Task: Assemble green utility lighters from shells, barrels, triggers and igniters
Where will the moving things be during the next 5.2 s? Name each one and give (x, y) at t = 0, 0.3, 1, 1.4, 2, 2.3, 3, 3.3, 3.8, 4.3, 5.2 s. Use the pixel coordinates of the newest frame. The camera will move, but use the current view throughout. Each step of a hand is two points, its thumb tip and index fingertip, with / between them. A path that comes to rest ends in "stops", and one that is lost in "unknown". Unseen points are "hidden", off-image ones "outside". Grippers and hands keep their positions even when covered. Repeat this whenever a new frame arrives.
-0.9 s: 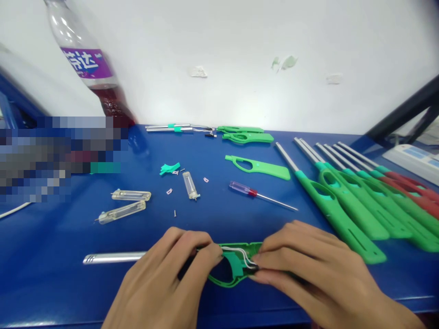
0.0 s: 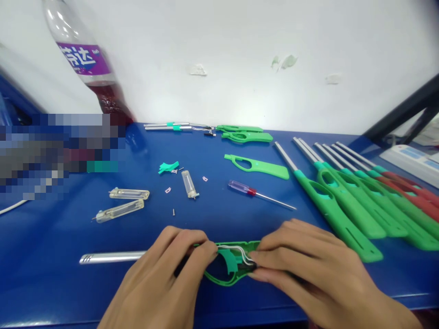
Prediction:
left hand: (181, 259)/(213, 244) (199, 259)/(218, 249) (212, 271)/(226, 255) (214, 272)/(227, 256) (209, 270)/(221, 250) (211, 269)/(223, 252) (210, 269)/(219, 251) (212, 270)/(223, 257) (213, 267)/(221, 258) (213, 264)/(222, 258) (210, 273)/(223, 277)
right hand: (257, 271)/(254, 268) (258, 269)/(255, 268) (257, 273)/(255, 270) (254, 272)/(256, 271) (251, 267)/(252, 271) (251, 265)/(250, 275) (243, 269)/(267, 286) (244, 273)/(263, 278) (244, 264)/(266, 283) (253, 265)/(254, 277) (254, 265)/(244, 240)

